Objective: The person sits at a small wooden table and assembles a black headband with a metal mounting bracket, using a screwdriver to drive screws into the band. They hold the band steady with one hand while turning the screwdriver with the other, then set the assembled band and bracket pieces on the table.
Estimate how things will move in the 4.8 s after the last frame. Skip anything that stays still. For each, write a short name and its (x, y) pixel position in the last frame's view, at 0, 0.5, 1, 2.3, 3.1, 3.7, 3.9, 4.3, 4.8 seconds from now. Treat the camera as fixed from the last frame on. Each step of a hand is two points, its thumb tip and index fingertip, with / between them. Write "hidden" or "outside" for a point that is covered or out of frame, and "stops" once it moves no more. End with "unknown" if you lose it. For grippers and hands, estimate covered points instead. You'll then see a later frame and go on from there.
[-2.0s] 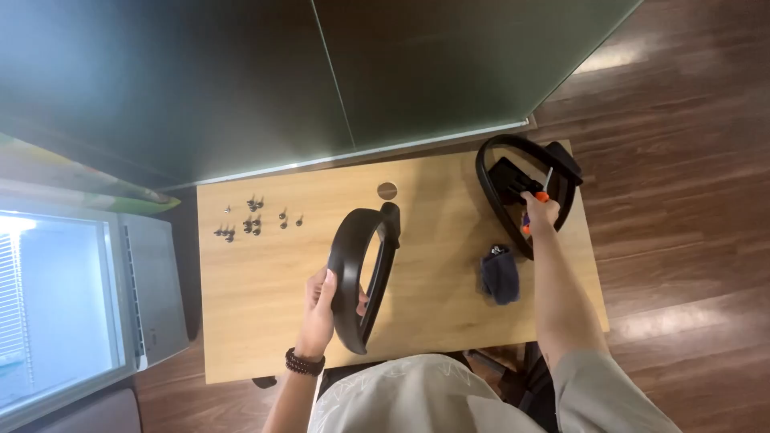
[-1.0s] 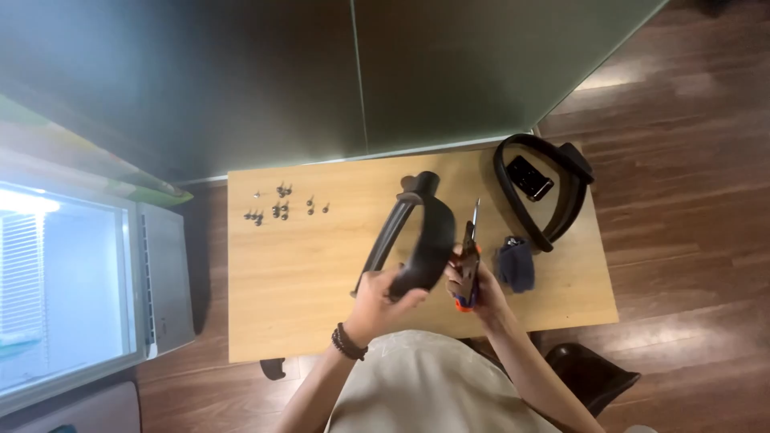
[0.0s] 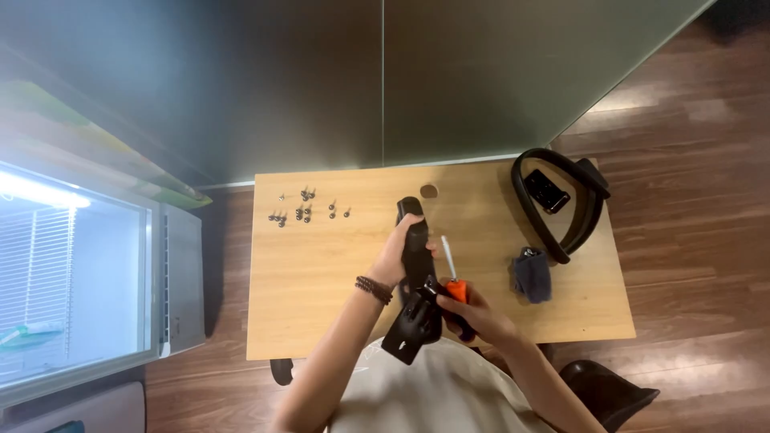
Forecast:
black loop-shaped band: (415, 262) (409, 254) (424, 258) (396, 265) (337, 288) (330, 286) (333, 286) (354, 281) (393, 268)
orange and blue screwdriver: (457, 290) (540, 233) (443, 257) (466, 230) (370, 210) (330, 209) (337, 198) (367, 171) (413, 208)
black metal mounting bracket: (411, 331) (496, 223) (445, 222) (439, 251) (369, 265) (365, 261) (367, 257) (395, 244) (450, 256)
small metal screw: hidden hidden hidden hidden hidden hidden hidden (353, 195) (394, 229)
left hand: (418, 215)/(423, 229) (427, 229)/(430, 228) (417, 231)/(432, 236) (400, 251)/(407, 235) (330, 275)/(343, 264) (328, 273)/(338, 261) (329, 270)/(340, 260) (355, 254)/(367, 251) (408, 259)/(414, 244)
right hand: (440, 297)/(435, 295) (502, 225)/(517, 232) (431, 250)/(444, 249) (438, 244)/(454, 234) (358, 212)/(362, 214) (329, 214)/(328, 206) (330, 204)/(335, 200) (352, 190)/(358, 178) (397, 234)/(410, 216)

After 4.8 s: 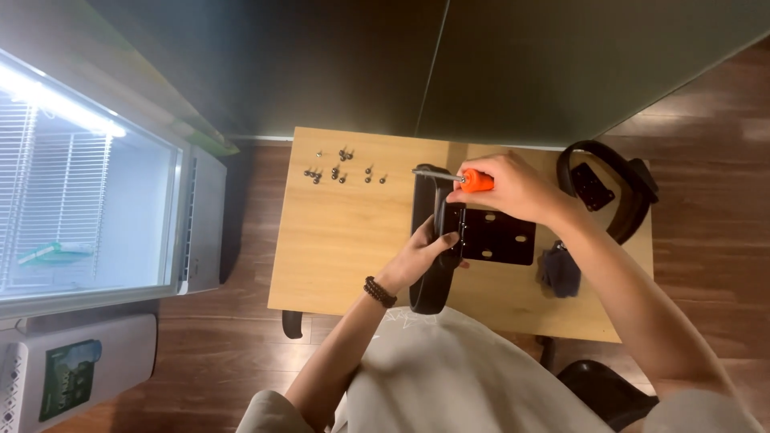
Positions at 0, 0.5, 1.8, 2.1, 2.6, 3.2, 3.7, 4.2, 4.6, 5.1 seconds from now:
orange and blue screwdriver: (473, 180) (481, 198) (471, 205) (473, 205) (477, 206) (477, 205) (484, 209) (483, 206) (481, 207) (476, 208)
black metal mounting bracket: (498, 237) (513, 242) (503, 237) (503, 237) (496, 237) (494, 239) (502, 238) stops
left hand: (454, 233)/(460, 220) (470, 238)/(475, 220) (461, 230)/(463, 220) (463, 230)/(465, 222) (469, 228)/(467, 223) (469, 226)/(470, 218) (465, 227)/(468, 217) (465, 225)/(469, 214) (466, 226)/(470, 216) (459, 227)/(467, 216)
right hand: (452, 205)/(467, 189) (466, 218)/(468, 203) (475, 220)/(473, 203) (473, 217)/(470, 202) (467, 220)/(478, 203) (466, 210)/(486, 202) (486, 214)/(473, 202) (476, 212)/(481, 198) (476, 214)/(482, 201) (482, 214)/(477, 201)

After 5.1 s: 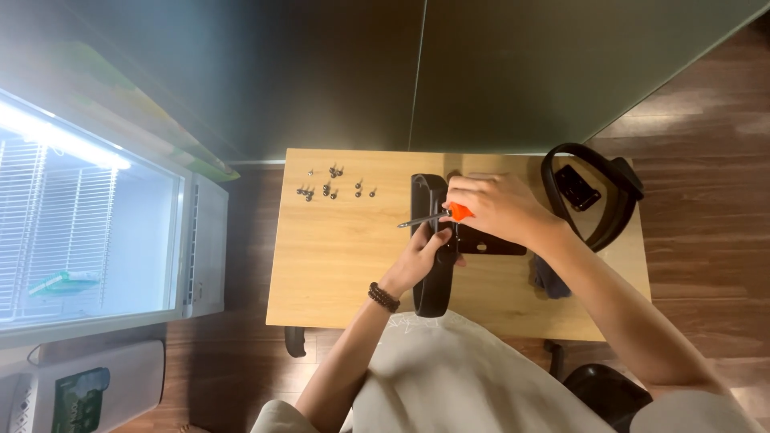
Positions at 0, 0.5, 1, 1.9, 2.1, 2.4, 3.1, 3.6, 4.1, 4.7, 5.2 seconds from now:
black loop-shaped band: (433, 245) (417, 239) (411, 217) (416, 219) (418, 219) (421, 227) (417, 234) (420, 236) (417, 238) (352, 251) (347, 256)
orange and blue screwdriver: (457, 212) (518, 199) (501, 220) (505, 231) (545, 206) (460, 213) (445, 210) (447, 212) (440, 212) (367, 154) (354, 188)
black metal mounting bracket: (488, 241) (470, 224) (466, 208) (473, 214) (474, 215) (470, 235) (466, 233) (470, 236) (469, 237) (387, 220) (379, 219)
small metal screw: hidden (425, 208) (419, 198) (425, 203) (425, 203) hidden hidden hidden hidden (345, 217) (340, 225)
left hand: (445, 231)/(453, 221) (430, 233)/(433, 216) (427, 220)/(428, 197) (432, 217)/(433, 203) (430, 217)/(431, 201) (437, 222)/(438, 210) (436, 218)/(438, 208) (437, 222)/(439, 219) (434, 224)/(439, 217) (350, 230)/(361, 223) (343, 234)/(352, 228)
right hand: (463, 217)/(458, 204) (480, 205)/(492, 180) (472, 224)/(479, 201) (479, 232)/(488, 211) (508, 203)/(517, 177) (448, 220)/(442, 199) (451, 210)/(441, 198) (452, 214)/(439, 202) (441, 215)/(440, 202) (358, 165)/(361, 161) (350, 193)/(350, 186)

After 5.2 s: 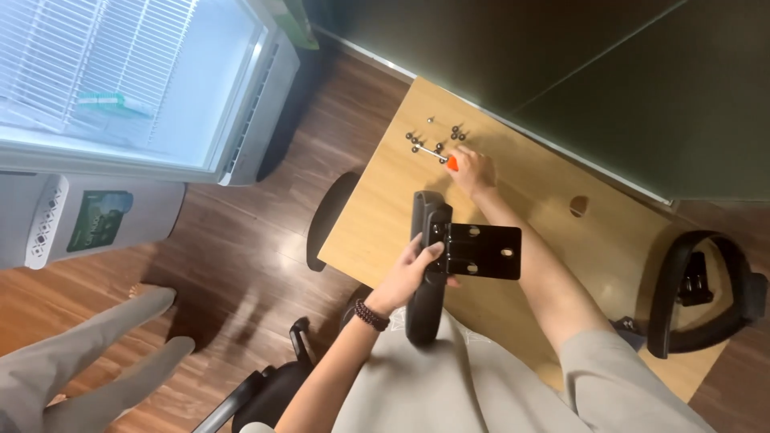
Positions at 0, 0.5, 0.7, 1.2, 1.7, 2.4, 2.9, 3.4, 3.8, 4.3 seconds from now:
black loop-shaped band: (428, 267) (439, 268) (452, 273) (519, 311) (548, 367) (536, 351) (535, 350) (527, 340) (529, 348) (530, 347)
orange and blue screwdriver: (451, 164) (482, 151) (547, 156) (600, 335) (598, 382) (585, 370) (586, 375) (576, 367) (577, 355) (590, 368)
black metal mounting bracket: (484, 250) (498, 253) (517, 254) (577, 291) (655, 339) (645, 327) (642, 333) (630, 322) (643, 335) (643, 334)
small metal screw: (437, 230) (450, 229) (468, 228) (558, 260) (587, 307) (580, 297) (578, 301) (565, 287) (568, 297) (569, 298)
small metal screw: hidden (467, 156) (517, 159) hidden hidden hidden hidden hidden hidden hidden
left hand: (438, 245)/(446, 236) (452, 245)/(461, 239) (471, 248)/(476, 242) (563, 287)/(561, 283) (581, 331)/(598, 330) (574, 331)/(580, 315) (566, 339)/(581, 316) (553, 325)/(564, 311) (565, 315)/(576, 322) (563, 312)/(574, 324)
right hand: (443, 167)/(448, 158) (468, 152)/(474, 154) (521, 158)/(527, 155) (601, 333)/(598, 323) (599, 378)/(597, 357) (586, 382)/(591, 362) (594, 378)/(590, 360) (572, 374)/(580, 351) (576, 369)/(591, 360) (582, 378)/(589, 357)

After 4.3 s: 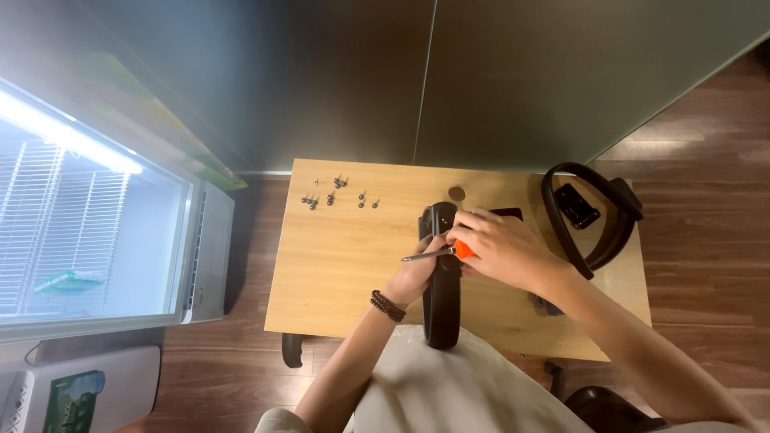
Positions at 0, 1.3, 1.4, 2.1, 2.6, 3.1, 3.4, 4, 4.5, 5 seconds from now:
black metal mounting bracket: (502, 216) (493, 223) (494, 223) (494, 224) (488, 225) (493, 226) (492, 222) (492, 221) (492, 218) (498, 216)

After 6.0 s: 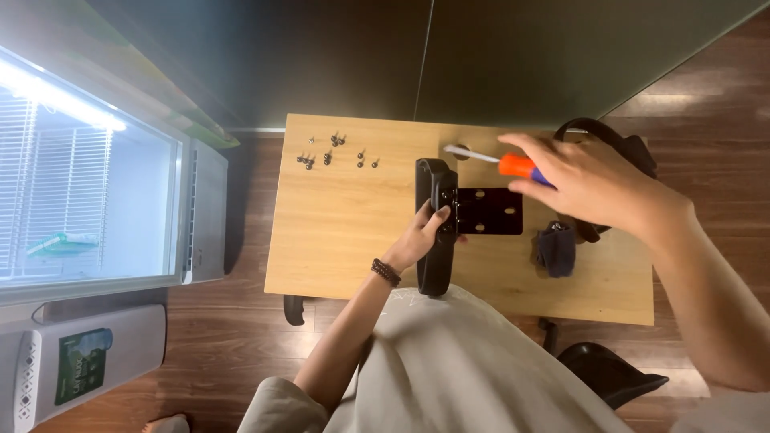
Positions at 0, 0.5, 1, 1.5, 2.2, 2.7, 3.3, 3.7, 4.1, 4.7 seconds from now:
orange and blue screwdriver: (515, 166) (482, 155) (467, 181) (465, 202) (447, 211) stops
black metal mounting bracket: (488, 210) (478, 211) (479, 232) (472, 237) (464, 243) (460, 243) stops
small metal screw: (446, 196) (439, 200) (443, 208) (440, 224) hidden hidden hidden hidden hidden hidden
left hand: (445, 208)/(456, 199) (438, 210)/(446, 213) (445, 226)/(450, 221) (440, 231)/(441, 223) (438, 234)/(438, 218) (435, 235)/(432, 217) (435, 233)/(411, 202) stops
right hand: (528, 187)/(522, 149) (491, 169)/(501, 130) (465, 175)/(469, 146) (466, 202)/(467, 173) (451, 214)/(439, 176) (458, 220)/(442, 188) (457, 223)/(446, 197) (456, 222)/(440, 199) (448, 225)/(446, 205) (445, 218)/(446, 200)

